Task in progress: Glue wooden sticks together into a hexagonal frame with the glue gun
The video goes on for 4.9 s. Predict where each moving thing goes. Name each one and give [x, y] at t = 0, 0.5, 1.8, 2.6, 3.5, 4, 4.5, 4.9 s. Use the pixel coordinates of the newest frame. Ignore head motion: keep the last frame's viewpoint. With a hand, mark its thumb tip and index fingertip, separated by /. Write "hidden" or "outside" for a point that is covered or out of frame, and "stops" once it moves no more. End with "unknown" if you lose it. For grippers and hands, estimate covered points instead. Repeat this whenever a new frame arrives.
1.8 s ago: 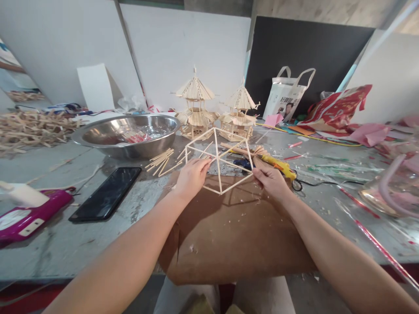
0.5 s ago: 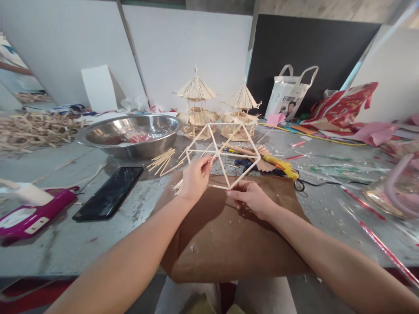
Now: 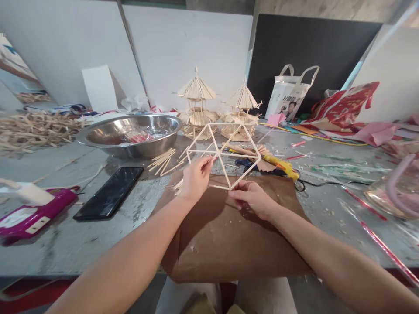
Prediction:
hexagonal wooden stick frame: [219, 154] [214, 151] [245, 173] [244, 172] [239, 171] [237, 172] [235, 167] [229, 161]
left hand: [211, 165]/[213, 160] [208, 163]/[210, 158] [233, 181]/[237, 178] [231, 180]/[236, 177] [227, 178]/[231, 176] [225, 178]/[229, 175] [224, 176]/[229, 173] [218, 170]/[223, 167]
right hand: [229, 195]/[232, 194] [233, 198]/[235, 197] [233, 198]/[238, 201] [247, 175]/[247, 175] [271, 158]/[271, 164] [258, 171]/[256, 163] [276, 161]/[273, 159] [258, 168]/[258, 169]

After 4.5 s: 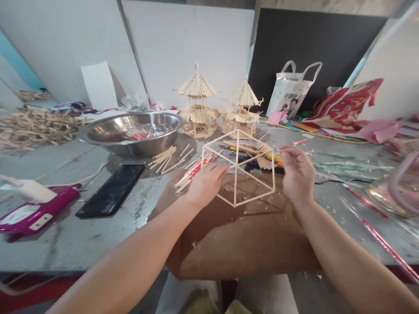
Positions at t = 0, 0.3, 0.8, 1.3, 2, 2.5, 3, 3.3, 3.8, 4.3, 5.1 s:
hexagonal wooden stick frame: [236, 165] [231, 158] [233, 161] [234, 162] [238, 167] [239, 170] [238, 169] [238, 168] [237, 166] [233, 162] [227, 165]
left hand: [225, 174]/[230, 171] [219, 167]/[224, 164] [222, 169]/[226, 166] [222, 170]/[227, 167] [226, 174]/[230, 171] [228, 176]/[232, 175] [227, 176]/[232, 174] [227, 175]/[230, 173] [225, 174]/[229, 171] [221, 170]/[225, 167] [216, 172]/[219, 170]
right hand: [278, 158]/[275, 156] [259, 166]/[259, 167] [238, 201]/[241, 205] [280, 151]/[280, 157] [274, 156]/[265, 169] [273, 159]/[272, 157] [273, 157]/[272, 162] [274, 157]/[273, 160] [294, 150]/[296, 163] [267, 161]/[265, 158] [263, 206]/[256, 188]

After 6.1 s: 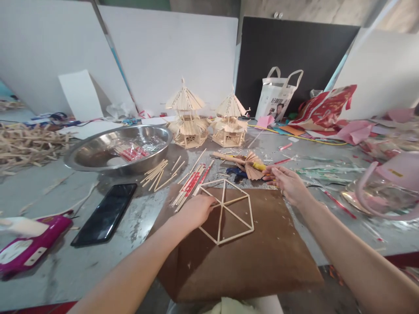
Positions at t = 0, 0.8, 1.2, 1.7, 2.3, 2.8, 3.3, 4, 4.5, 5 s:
left hand: [211, 208]/[216, 206] [272, 183]/[265, 191] [283, 183]/[282, 179] [274, 181]/[265, 187] [252, 168]/[255, 170] [241, 165]/[251, 172] [192, 189]/[190, 188] [188, 189]/[184, 191] [167, 179]/[164, 180] [162, 181]/[161, 180]
right hand: [272, 169]/[267, 169] [289, 149]/[267, 156] [317, 152]/[277, 155] [320, 157]/[282, 163] [301, 180]/[297, 174] [284, 184]/[281, 186] unknown

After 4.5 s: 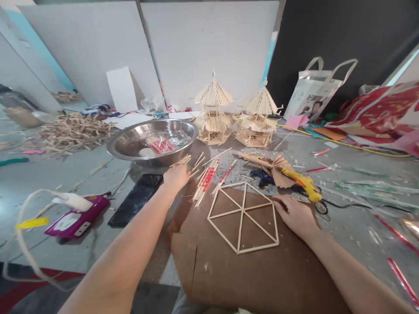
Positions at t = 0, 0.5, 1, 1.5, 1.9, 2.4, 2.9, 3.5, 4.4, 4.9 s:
short wooden stick: hidden hidden hidden [190, 167] [222, 182] [235, 194] [243, 192] stops
left hand: [190, 172]/[187, 172] [184, 173]/[184, 172] [178, 177]/[183, 172] [190, 170]/[191, 173] [226, 187]/[222, 188] [238, 200]/[236, 197] [247, 192]/[240, 196] [248, 193]/[244, 198] [245, 194]/[241, 200] [245, 193]/[241, 200]

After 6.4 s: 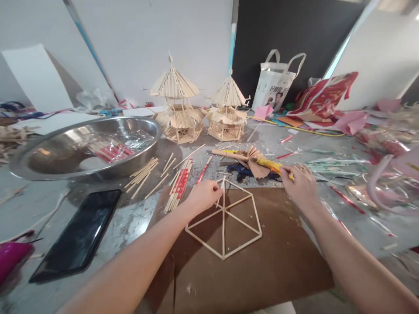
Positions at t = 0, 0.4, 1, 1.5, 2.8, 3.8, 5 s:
yellow hot glue gun: [275, 167] [275, 166] [281, 154] [274, 168] [253, 194] stops
right hand: [283, 170]/[279, 170] [278, 167]/[281, 176] [279, 166]/[285, 162] [266, 178]/[267, 176] [255, 205]/[250, 200] stops

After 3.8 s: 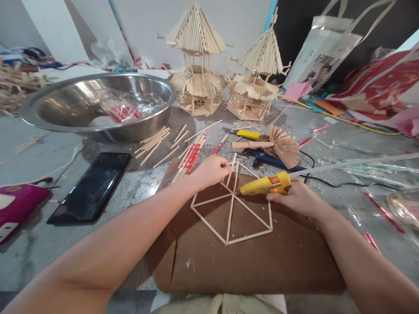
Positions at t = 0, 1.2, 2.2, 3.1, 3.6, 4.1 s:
yellow hot glue gun: [268, 184] [269, 184] [270, 163] [268, 163] [275, 163] [274, 162]
short wooden stick: [231, 169] [231, 170] [232, 174] [232, 174] [236, 175] [236, 176]
right hand: [267, 195]/[264, 192] [267, 196]/[264, 191] [265, 172]/[266, 170] [262, 172]/[265, 171] [268, 172]/[270, 169] [268, 172]/[270, 171]

